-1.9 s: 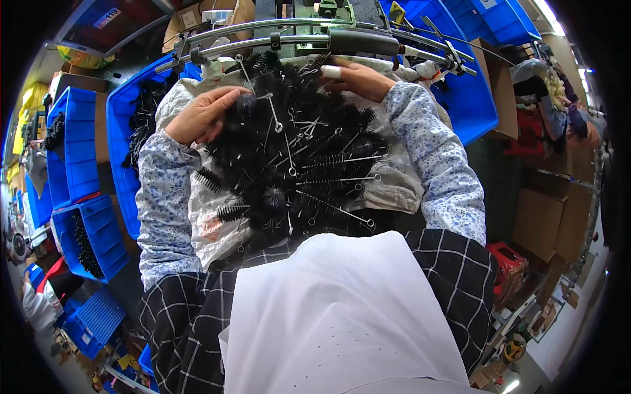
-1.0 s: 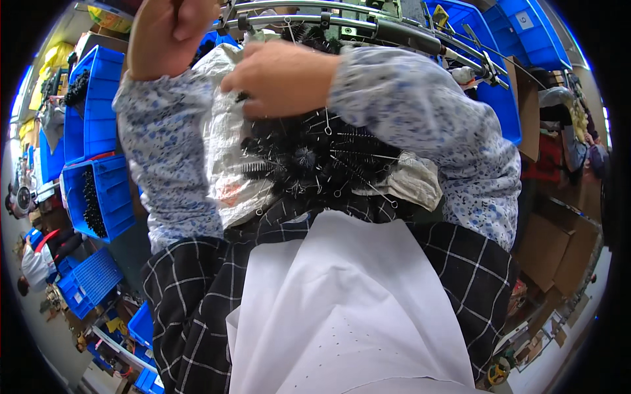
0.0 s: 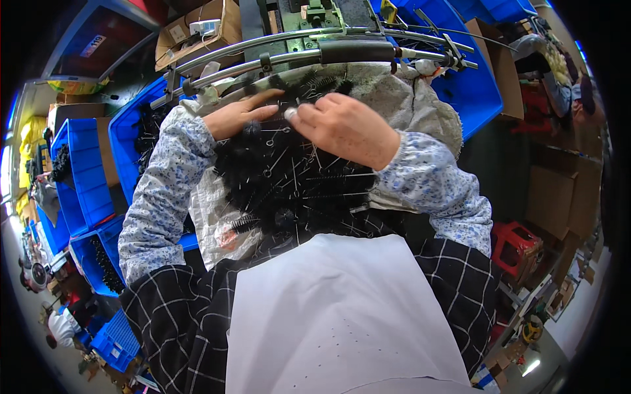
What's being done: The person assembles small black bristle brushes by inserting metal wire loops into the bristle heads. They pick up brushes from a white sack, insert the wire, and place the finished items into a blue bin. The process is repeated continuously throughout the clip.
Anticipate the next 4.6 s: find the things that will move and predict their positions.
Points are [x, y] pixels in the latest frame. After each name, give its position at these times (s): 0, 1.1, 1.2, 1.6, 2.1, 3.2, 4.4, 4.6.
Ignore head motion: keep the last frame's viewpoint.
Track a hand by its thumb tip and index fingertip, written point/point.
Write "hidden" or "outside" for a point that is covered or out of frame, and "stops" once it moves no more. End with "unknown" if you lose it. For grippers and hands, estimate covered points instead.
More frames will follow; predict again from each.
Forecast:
black wire-handled brush: hidden [391, 106] [396, 92] outside [342, 2] [322, 8] hidden hidden
black wire-handled brush: hidden [247, 95] [245, 93] [226, 71] [228, 77] [242, 68] [296, 47] outside
left hand: [274, 111]/[280, 93] [256, 102]/[251, 90] [255, 102]/[250, 89] [232, 83]/[234, 63] [222, 88]/[223, 64] [227, 84]/[235, 54] [276, 68]/[273, 46] [283, 114]/[288, 93]
right hand: [315, 126]/[299, 115] [401, 110]/[390, 96] [404, 100]/[394, 85] [364, 3]/outside [357, 4]/outside [329, 11]/[334, 5] [313, 56]/[308, 39] [364, 7]/outside

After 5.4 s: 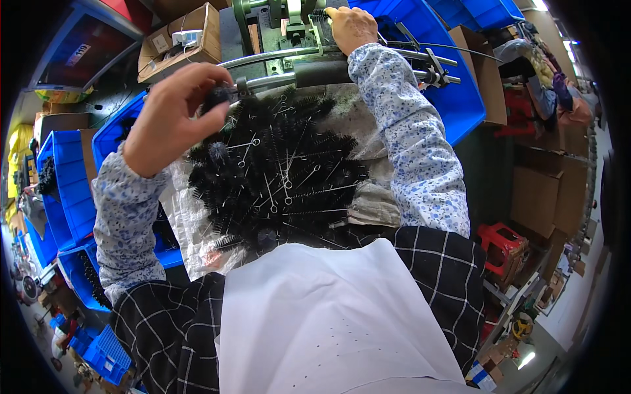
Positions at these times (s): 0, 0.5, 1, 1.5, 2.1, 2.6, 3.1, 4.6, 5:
black wire-handled brush: [317, 16] [317, 14] [296, 26] [325, 15] hidden hidden hidden hidden hidden
black wire-handled brush: [217, 97] [201, 88] [214, 84] [214, 82] [270, 65] [325, 14] [320, 15] hidden hidden
black wire-handled brush: hidden hidden hidden hidden hidden hidden [244, 126] [255, 87] [277, 61]
left hand: [220, 110]/[225, 85] [208, 101]/[210, 75] [211, 101]/[214, 71] [209, 95]/[217, 70] [273, 80]/[281, 52] [271, 160]/[279, 132] [252, 146]/[257, 116] [250, 97]/[259, 77] [272, 71]/[279, 42]
right hand: [331, 19]/[328, 11] [336, 23]/[343, 8] [305, 29]/[309, 18] [348, 18]/[351, 8] [294, 73]/[286, 64] [339, 20]/[337, 14] [331, 19]/[332, 12] [375, 11]/[377, 11] [297, 67]/[288, 52]

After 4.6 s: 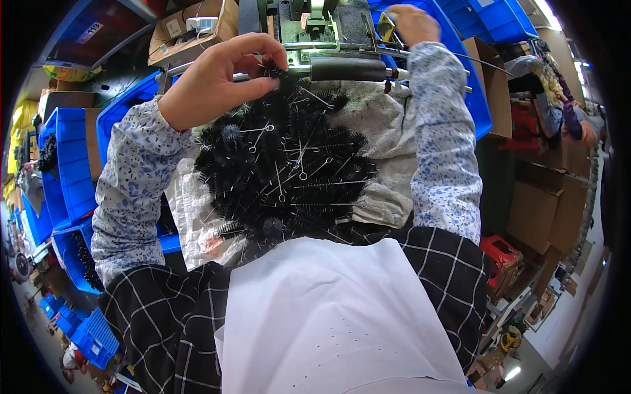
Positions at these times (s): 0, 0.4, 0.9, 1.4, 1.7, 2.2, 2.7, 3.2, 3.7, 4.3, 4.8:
black wire-handled brush: [276, 74] [298, 51] [336, 13] [330, 14] [336, 11] [322, 17] [346, 11] hidden hidden hidden hidden
black wire-handled brush: hidden hidden hidden [288, 132] [280, 114] [278, 83] [278, 68] [288, 54] [338, 14] stops
black wire-handled brush: hidden hidden hidden hidden hidden hidden hidden hidden [214, 124] [214, 88] [221, 84]
left hand: [270, 84]/[282, 64] [293, 61]/[303, 33] [288, 135]/[307, 114] [285, 149]/[293, 128] [292, 135]/[298, 112] [280, 90]/[285, 70] [270, 80]/[284, 66] [282, 71]/[283, 37] [217, 138]/[225, 115] [215, 104]/[223, 80] [221, 100]/[230, 74]
right hand: [395, 14]/[396, 14] [317, 60]/[309, 45] [350, 17]/[346, 8] [343, 15]/[342, 5] [352, 24]/[359, 10] [333, 22]/[339, 17] [376, 15]/[370, 13] [305, 58]/[293, 47] [354, 20]/[347, 9] [349, 19]/[343, 6] [354, 26]/[361, 15]

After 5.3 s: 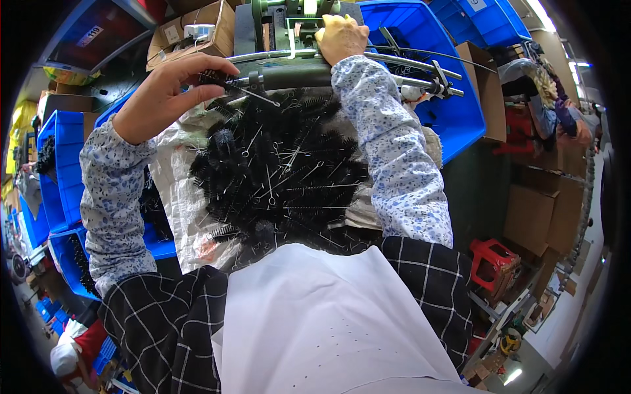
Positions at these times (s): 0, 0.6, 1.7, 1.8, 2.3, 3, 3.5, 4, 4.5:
black wire-handled brush: [217, 79] [244, 88] [326, 23] [324, 22] [327, 20] [333, 22] hidden hidden hidden
black wire-handled brush: hidden hidden [212, 138] [205, 130] [191, 102] [204, 87] [265, 77] [336, 26] [328, 22]
left hand: [217, 94]/[230, 74] [236, 98]/[244, 75] [206, 148]/[218, 140] [199, 142]/[213, 132] [176, 107]/[190, 93] [192, 98]/[205, 80] [255, 89]/[267, 73] [217, 170]/[222, 141] [191, 174]/[201, 157]
right hand: [322, 31]/[329, 23] [386, 20]/[383, 16] [338, 27]/[335, 18] [335, 26]/[334, 17] [343, 33]/[349, 19] [352, 31]/[355, 21] [388, 27]/[387, 15] [345, 30]/[342, 23] [340, 25]/[337, 16]

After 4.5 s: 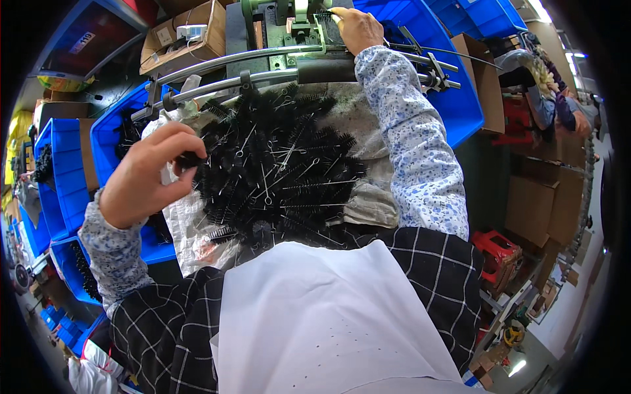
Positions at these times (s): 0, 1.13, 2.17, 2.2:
black wire-handled brush: [189, 160] [185, 101] [331, 19] [334, 19]
left hand: [188, 173]/[198, 155] [170, 118]/[183, 96] [215, 142]/[228, 114] [213, 149]/[226, 125]
right hand: [335, 18]/[332, 9] [341, 25]/[345, 15] [331, 28]/[327, 15] [339, 25]/[335, 13]

